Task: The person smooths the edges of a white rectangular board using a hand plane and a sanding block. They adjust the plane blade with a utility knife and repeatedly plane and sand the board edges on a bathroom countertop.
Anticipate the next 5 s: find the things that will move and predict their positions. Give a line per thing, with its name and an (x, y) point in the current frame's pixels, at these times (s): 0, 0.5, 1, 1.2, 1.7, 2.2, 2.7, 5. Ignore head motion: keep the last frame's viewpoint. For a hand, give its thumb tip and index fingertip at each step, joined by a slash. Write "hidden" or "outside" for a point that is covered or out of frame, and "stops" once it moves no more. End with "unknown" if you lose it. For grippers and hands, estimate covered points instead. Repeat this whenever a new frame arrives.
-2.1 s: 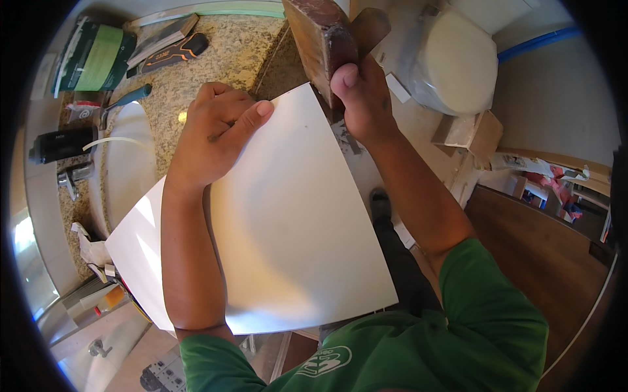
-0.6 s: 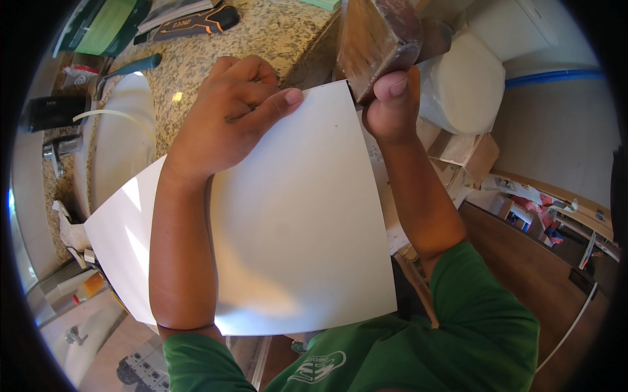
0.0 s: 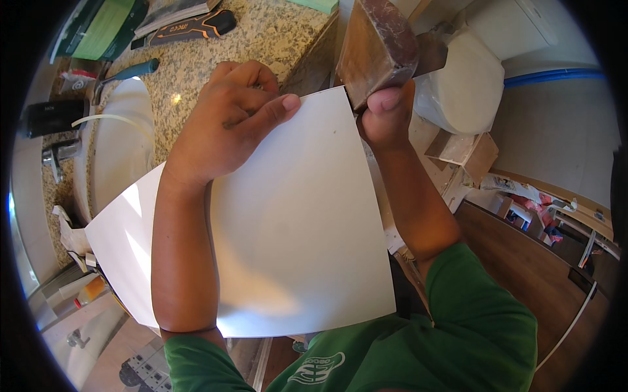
white rectangular board: (257, 227) (255, 228) (247, 231) (249, 231) (262, 226) (271, 226) (270, 228) (249, 232)
wooden hand plane: (379, 51) (376, 60) (370, 69) (367, 70) (373, 106) (366, 82) (373, 96) (386, 69)
left hand: (294, 104)/(272, 115) (295, 105)/(271, 117) (293, 107)/(274, 118) (288, 111)/(272, 120) (283, 111)/(268, 120) (281, 110)/(263, 122) (276, 108)/(260, 122) (297, 112)/(277, 120)
right hand: (386, 94)/(352, 56) (366, 96)/(352, 65) (364, 102)/(354, 62) (368, 109)/(357, 62) (376, 122)/(359, 94) (384, 98)/(341, 68) (396, 103)/(348, 81) (405, 114)/(364, 47)

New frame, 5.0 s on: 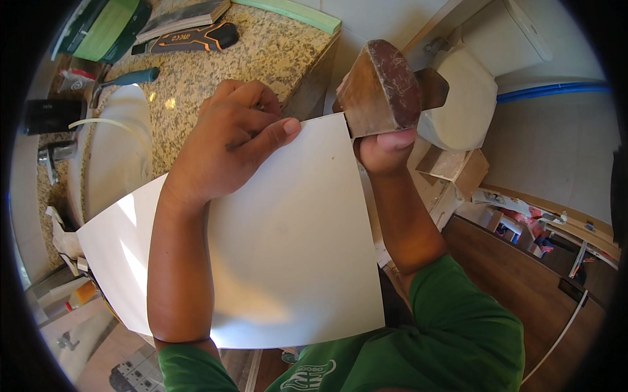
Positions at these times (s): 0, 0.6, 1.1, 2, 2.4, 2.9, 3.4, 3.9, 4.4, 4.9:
white rectangular board: (245, 243) (254, 232) (242, 235) (241, 232) (241, 232) (253, 226) (272, 226) (250, 228) (233, 235) (229, 235)
wooden hand plane: (383, 90) (394, 105) (387, 77) (383, 80) (382, 86) (347, 135) (371, 90) (374, 77) (377, 69) (385, 70)
left hand: (295, 128)/(275, 134) (290, 125)/(275, 131) (294, 125)/(274, 131) (295, 125)/(280, 130) (295, 125)/(277, 132) (287, 129)/(271, 133) (281, 125)/(266, 136) (288, 125)/(272, 132) stops
right hand: (399, 137)/(363, 66) (418, 144)/(381, 78) (412, 121)/(364, 57) (401, 121)/(370, 60) (397, 124)/(367, 63) (350, 142)/(340, 128) (394, 122)/(362, 76) (383, 119)/(367, 59) (401, 110)/(357, 49) (410, 108)/(368, 49)

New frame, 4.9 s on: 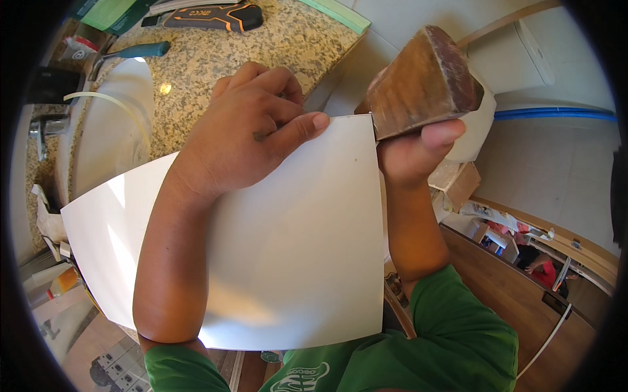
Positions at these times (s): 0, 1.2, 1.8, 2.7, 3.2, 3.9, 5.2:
white rectangular board: (235, 237) (246, 233) (284, 230) (275, 232) (277, 228) (281, 231) (283, 237)
wooden hand plane: (420, 86) (383, 108) (426, 186) (403, 97) (394, 99) (355, 146) (364, 153)
left hand: (315, 126)/(301, 127) (314, 125)/(299, 129) (302, 128)/(277, 135) (284, 130)/(276, 135) (299, 127)/(291, 134) (303, 128)/(278, 135) (301, 126)/(278, 133)
right hand: (445, 128)/(401, 61) (386, 130)/(360, 95) (446, 216)/(393, 147) (443, 154)/(377, 72) (405, 146)/(400, 78) (366, 145)/(346, 127) (377, 130)/(348, 132)

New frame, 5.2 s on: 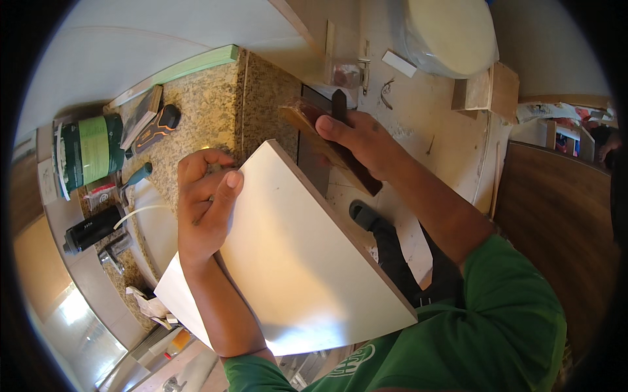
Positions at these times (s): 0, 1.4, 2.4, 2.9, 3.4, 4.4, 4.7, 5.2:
white rectangular board: (277, 263) (219, 303) (268, 276) (270, 268) (272, 267) stops
wooden hand plane: (332, 145) (180, 164) stops
flat sanding block: (141, 117) (134, 126) (293, 145) (332, 167) (332, 189) (321, 173) (335, 192) (345, 202)
left hand: (239, 176)/(239, 184) (200, 170)/(200, 189) (260, 171)/(252, 155) (254, 169)/(254, 156) stops
right hand: (316, 123)/(313, 131) (134, 140)/(136, 111) (254, 105)/(275, 111) (290, 139)/(281, 111) (280, 170)/(292, 151) (280, 155)/(291, 153) (289, 184)/(299, 163) (307, 188)/(309, 172)

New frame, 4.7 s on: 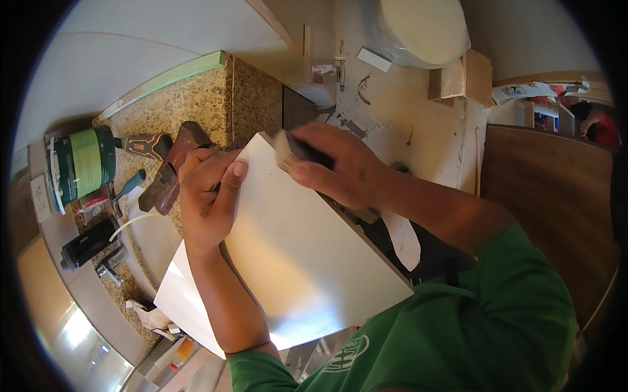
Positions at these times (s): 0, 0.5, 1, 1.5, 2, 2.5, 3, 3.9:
white rectangular board: (272, 253) (273, 253) (273, 252) (272, 252) (268, 252) (254, 269) (255, 281) (249, 283)
flat sanding block: (322, 172) (331, 181) (337, 184) (353, 206) (434, 243) (487, 209) (507, 185) (510, 179)
left hand: (245, 164)/(243, 155) (244, 163)/(243, 154) (245, 162)/(242, 153) (247, 159)/(244, 152) (243, 158)/(243, 152) (315, 173)/(294, 136) (393, 277)/(387, 257) (390, 266)/(393, 257)
right hand: (281, 167)/(287, 153) (297, 170)/(297, 160) (303, 185)/(300, 164) (336, 196)/(328, 184) (417, 241)/(412, 215) (474, 195)/(468, 186) (501, 151)/(491, 149) (505, 155)/(501, 160)

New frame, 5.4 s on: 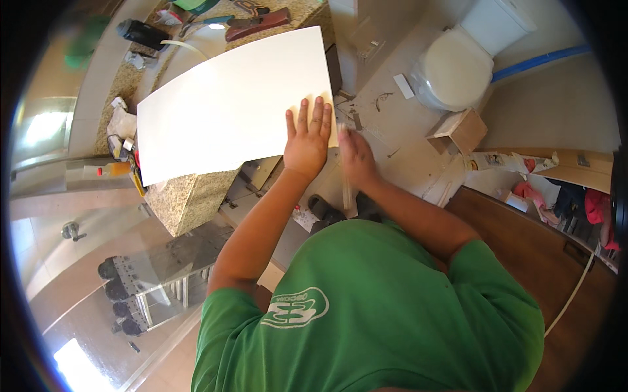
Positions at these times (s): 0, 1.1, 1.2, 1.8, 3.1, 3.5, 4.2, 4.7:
flat sanding block: (345, 167) (440, 156) (439, 155) (409, 160) (414, 190) (441, 124) outside outside
left hand: (323, 133)/(327, 104) (284, 189)/(286, 190) (297, 189)/(301, 193) (293, 191)/(300, 185) (278, 193)/(283, 194) unknown
right hand: (343, 132)/(339, 139) (425, 145)/(431, 149) (423, 141)/(429, 145) (396, 135)/(399, 142) (390, 176)/(411, 166) (417, 108)/(432, 94) outside (265, 16)/outside

